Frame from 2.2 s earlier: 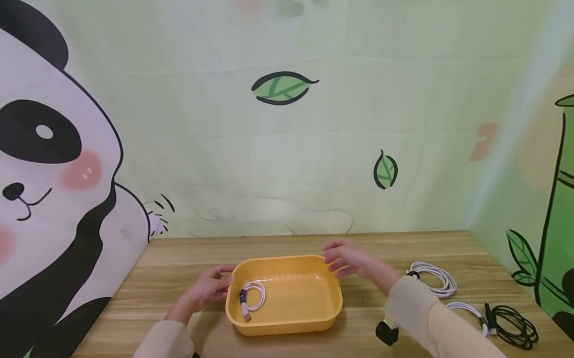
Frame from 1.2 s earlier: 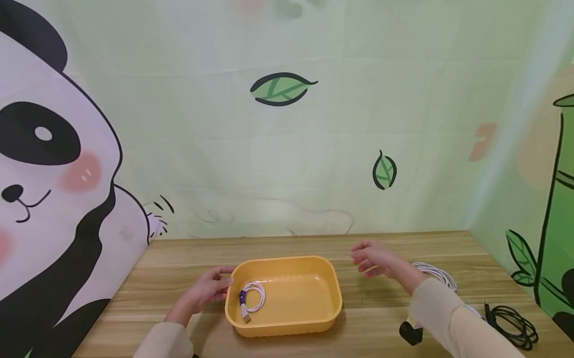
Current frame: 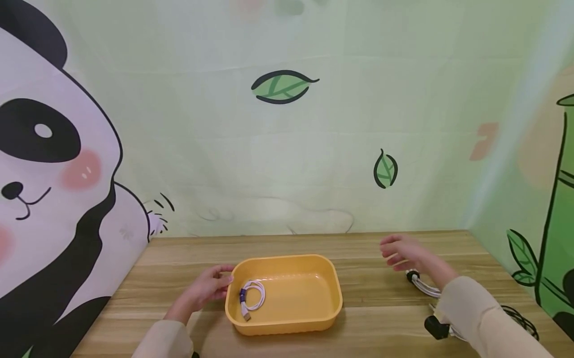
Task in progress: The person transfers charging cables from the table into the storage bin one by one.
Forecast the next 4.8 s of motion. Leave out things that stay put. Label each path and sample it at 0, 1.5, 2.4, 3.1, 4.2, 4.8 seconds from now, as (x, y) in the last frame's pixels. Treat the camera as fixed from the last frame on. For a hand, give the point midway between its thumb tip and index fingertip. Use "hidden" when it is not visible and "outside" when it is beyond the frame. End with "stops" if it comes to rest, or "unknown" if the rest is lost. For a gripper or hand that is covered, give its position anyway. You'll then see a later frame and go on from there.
right hand: (369, 241) (402, 252) (421, 252) (430, 257) (435, 264) (432, 267)

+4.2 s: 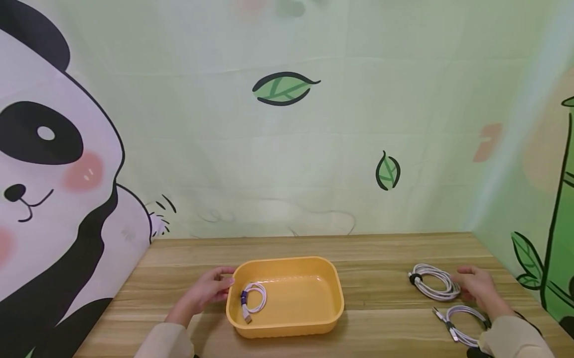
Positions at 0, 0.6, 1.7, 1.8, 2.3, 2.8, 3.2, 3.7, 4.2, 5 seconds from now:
large coiled white cable with black strap: (436, 282) (435, 283) (435, 283) (435, 283) (433, 284) (432, 283) (431, 283) (427, 283) (422, 277) (410, 270)
right hand: (438, 267) (435, 269) (435, 273) (435, 273) (433, 272) (432, 271) (428, 269) (424, 267) (419, 263) (408, 254)

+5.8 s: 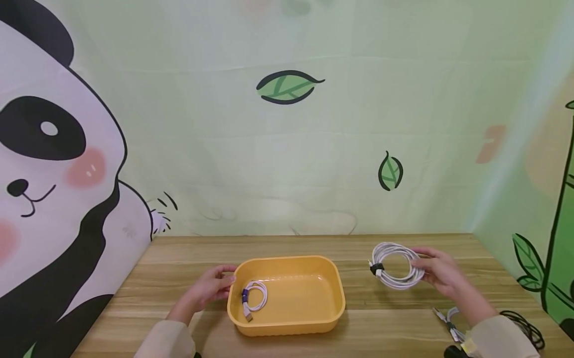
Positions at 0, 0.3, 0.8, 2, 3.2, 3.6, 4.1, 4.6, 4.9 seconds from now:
large coiled white cable with black strap: (397, 266) (392, 266) (385, 266) (360, 270) (335, 277) (327, 277) (319, 277) (310, 278) (305, 279)
right hand: (397, 250) (392, 249) (385, 249) (360, 252) (335, 257) (329, 257) (321, 256) (313, 258) (309, 259)

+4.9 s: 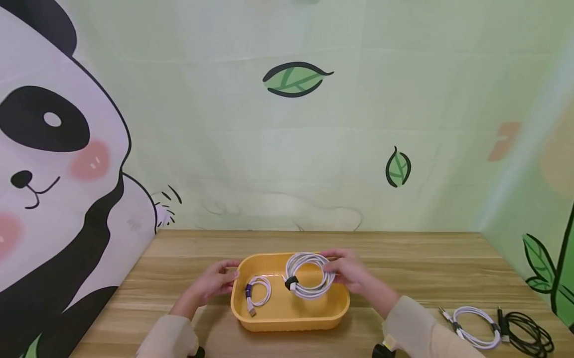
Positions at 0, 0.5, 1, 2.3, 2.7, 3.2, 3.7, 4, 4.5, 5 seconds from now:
large coiled white cable with black strap: (309, 275) (304, 278) (300, 281) (293, 282) (292, 284) (291, 286) (290, 287) stops
right hand: (314, 255) (309, 258) (306, 260) (301, 265) stops

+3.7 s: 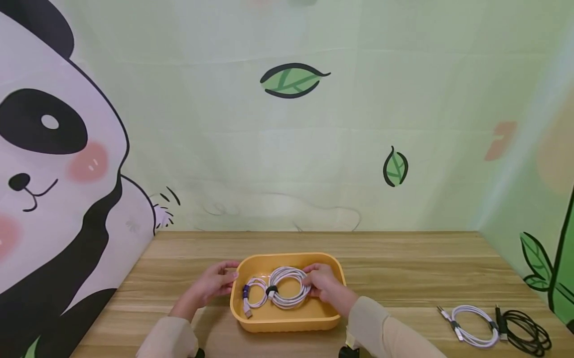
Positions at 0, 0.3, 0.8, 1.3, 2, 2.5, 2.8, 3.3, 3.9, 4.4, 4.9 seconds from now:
right hand: (297, 269) (297, 269) (297, 269) (298, 266) (300, 264) (302, 260) (303, 257) (309, 252) (319, 247) (335, 241) (350, 239)

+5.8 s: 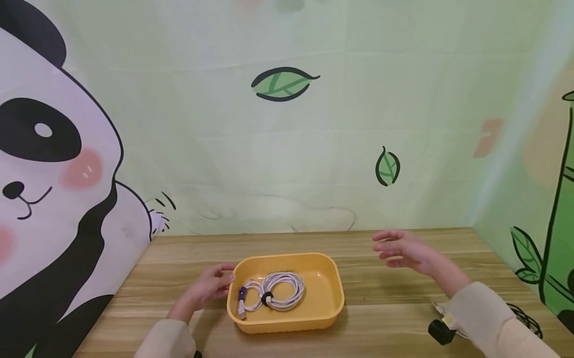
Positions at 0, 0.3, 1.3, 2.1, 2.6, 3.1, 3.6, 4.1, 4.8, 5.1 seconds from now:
right hand: (364, 237) (373, 239) (402, 251) (418, 263) (429, 267) (434, 270) (434, 271) (436, 273) (438, 276) (438, 279)

